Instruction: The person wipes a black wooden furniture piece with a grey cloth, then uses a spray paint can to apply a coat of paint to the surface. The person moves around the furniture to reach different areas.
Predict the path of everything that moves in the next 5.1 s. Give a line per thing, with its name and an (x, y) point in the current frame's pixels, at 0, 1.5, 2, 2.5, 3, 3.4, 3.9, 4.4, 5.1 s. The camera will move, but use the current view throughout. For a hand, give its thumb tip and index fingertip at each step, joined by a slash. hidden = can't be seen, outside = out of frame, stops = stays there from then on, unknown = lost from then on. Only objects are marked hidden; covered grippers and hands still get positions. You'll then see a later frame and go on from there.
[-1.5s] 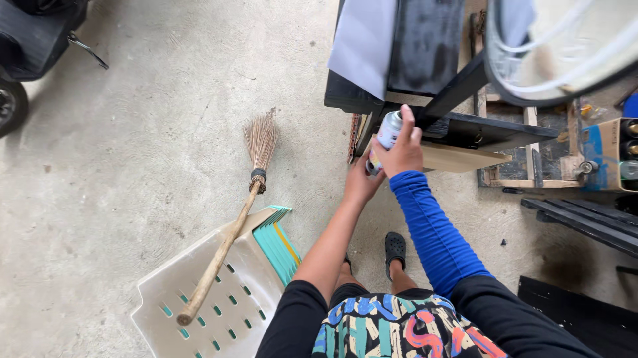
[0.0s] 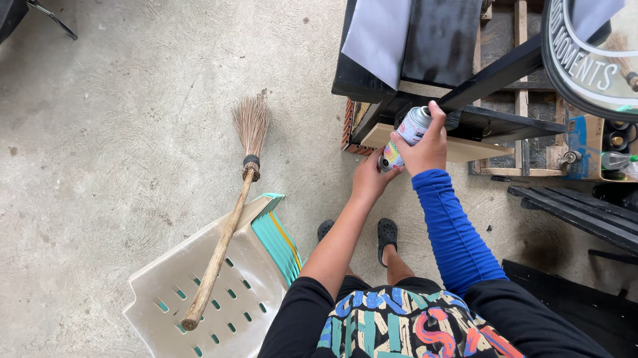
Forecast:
aerosol spray paint can: (404, 139) (497, 203) (407, 161) (414, 213) (386, 214) (358, 214) (357, 256) (313, 176) (198, 126)
left hand: (406, 171)/(384, 146) (352, 32)/(356, 27) (410, 96)/(436, 60) (414, 83)/(441, 53) (422, 33)/(440, 27) outside outside outside (341, 47)/(368, 68)
right hand: (389, 130)/(433, 93) (484, 206)/(492, 166) (395, 171)/(410, 129) (399, 203)/(420, 178) (381, 197)/(416, 181) (384, 214)/(383, 207) (381, 255)/(388, 273) (325, 188)/(336, 198) (190, 141)/(203, 168)

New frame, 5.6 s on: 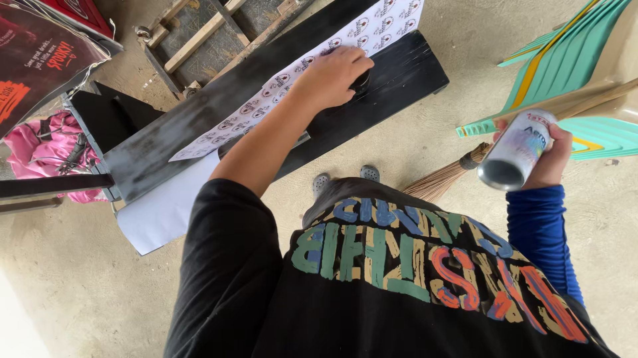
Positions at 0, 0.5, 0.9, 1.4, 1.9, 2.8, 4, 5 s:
aerosol spray paint can: (518, 149) (395, 157) (401, 159) (496, 160) (516, 134) (551, 116) (492, 82) (292, 108)
black plastic spray can cap: (360, 80) (357, 68) (356, 69) (321, 39) (306, 68) (311, 88) (180, 195) (290, 223)
overlapping pair of logo sticker sheets: (299, 80) (299, 80) (299, 80) (299, 80) (299, 80) (320, 60) (175, 150) (296, 194)
left hand: (354, 93)/(373, 63) (363, 81)/(375, 38) (374, 81)/(381, 34) (326, 44)/(325, 11) (310, 88)/(296, 48) (316, 109)/(304, 70) (198, 209)/(171, 176) (303, 233)/(287, 204)
right hand: (553, 129)/(525, 117) (392, 151)/(399, 106) (403, 144)/(428, 103) (512, 144)/(536, 134) (530, 114)/(554, 80) (547, 98)/(590, 53) (483, 65)/(488, 45) (334, 21)/outside

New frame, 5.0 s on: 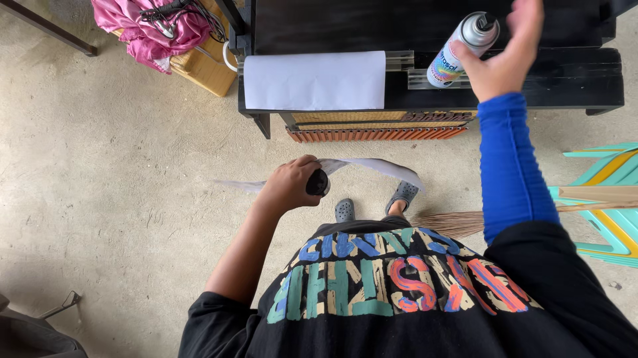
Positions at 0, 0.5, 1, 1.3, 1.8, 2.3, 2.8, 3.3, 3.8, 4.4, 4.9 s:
black plastic spray can cap: (316, 183) (302, 203) (292, 203) (310, 194) (390, 211) (533, 191) outside outside outside outside (459, 201)
overlapping pair of logo sticker sheets: (324, 167) (314, 174) (307, 169) (322, 190) (363, 187) (486, 192) outside outside outside outside outside
single white-backed logo sticker sheet: (314, 81) (305, 77) (300, 10) (419, 181) (441, 231) (611, 304) outside outside outside outside hidden
left hand: (317, 201)/(316, 169) (306, 220)/(304, 189) (296, 219)/(291, 189) (302, 207)/(320, 179) (365, 219)/(407, 212) (500, 208)/(559, 205) outside outside outside outside (462, 192)/(452, 193)
right hand: (461, 37)/outside (331, 106)/(322, 71) (360, 3)/(373, 3) (465, 142)/(457, 135) (477, 209)/(497, 206) (612, 258)/(611, 239) outside outside outside outside (538, 198)/(553, 172)

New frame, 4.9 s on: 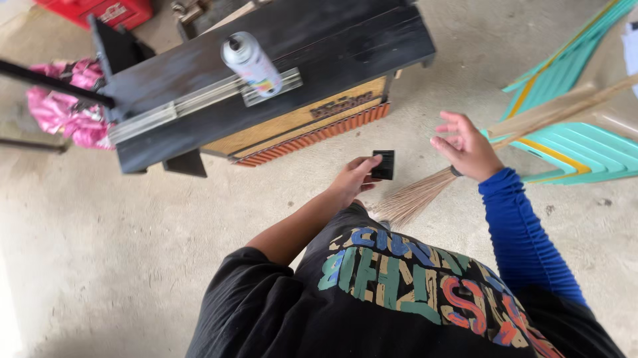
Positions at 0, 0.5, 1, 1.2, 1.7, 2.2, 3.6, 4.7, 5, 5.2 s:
aerosol spray paint can: (252, 66) (252, 66) (345, 99) (404, 148) (436, 157) (418, 128) (386, 102) (384, 71) (396, 86) (407, 94)
black plastic spray can cap: (383, 165) (294, 175) (245, 186) (262, 185) (297, 176) (304, 167) (277, 149) (279, 150) stops
left hand: (377, 157)/(379, 161) (281, 170)/(293, 170) (234, 182)/(247, 182) (251, 179)/(263, 178) (289, 167)/(299, 168) (297, 158)/(305, 161) (271, 140)/(282, 145) (271, 142)/(282, 146) stops
right hand: (434, 140)/(441, 112) (259, 87)/(267, 5) (368, 78)/(364, 59) (438, 123)/(418, 114) (463, 150)/(464, 114) (420, 119)/(449, 76) (388, 88)/(406, 53) (384, 57)/(403, 19) (396, 76)/(419, 41) (407, 81)/(430, 46)

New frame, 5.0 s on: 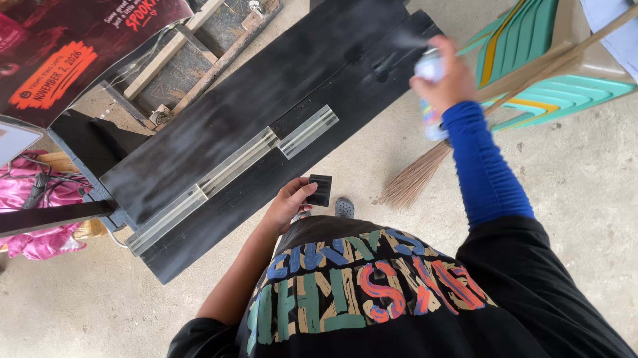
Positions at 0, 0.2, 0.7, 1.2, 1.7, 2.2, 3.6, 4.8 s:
aerosol spray paint can: (432, 92) (445, 96) (470, 101) (458, 115) (412, 113) (428, 95) (379, 109) (324, 141)
black plastic spray can cap: (318, 190) (321, 188) (321, 188) (317, 192) (317, 196) (308, 199) (302, 203) (305, 205)
left hand: (313, 185)/(317, 184) (315, 184)/(319, 182) (316, 183)/(319, 181) (312, 188)/(315, 186) (311, 191)/(315, 189) (301, 194)/(306, 192) (294, 199)/(301, 196) (298, 201)/(304, 197)
right hand: (416, 79)/(435, 42) (429, 81)/(449, 45) (453, 84)/(480, 54) (444, 104)/(467, 71) (398, 101)/(412, 65) (418, 76)/(436, 39) (363, 94)/(375, 56) (305, 137)/(302, 102)

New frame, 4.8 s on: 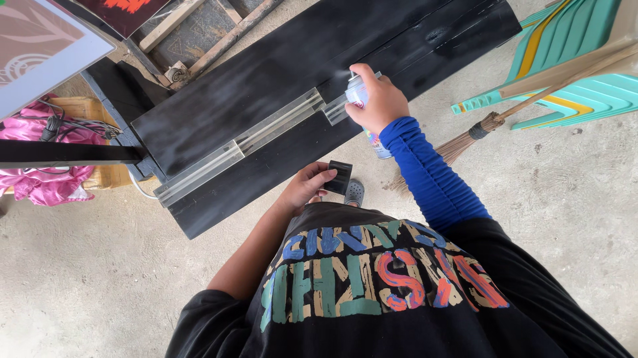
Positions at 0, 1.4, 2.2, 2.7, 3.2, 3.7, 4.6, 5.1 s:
aerosol spray paint can: (369, 112) (438, 90) (459, 98) (426, 103) (462, 63) (448, 61) (509, 47) (499, 87)
black plastic spray can cap: (337, 177) (341, 176) (342, 176) (343, 177) (346, 173) (353, 165) (358, 165) (367, 169)
left hand: (333, 171)/(336, 169) (336, 171)/(339, 170) (338, 170)/(339, 169) (341, 172)/(342, 171) (343, 166)/(344, 167) (351, 158)/(351, 160) (356, 159)/(355, 160) (364, 163)/(364, 164)
right hand: (349, 106)/(353, 67) (423, 72)/(446, 35) (439, 83)/(464, 50) (411, 87)/(426, 49) (448, 43)/(474, 1) (434, 45)/(452, 7) (501, 24)/outside (489, 70)/(519, 36)

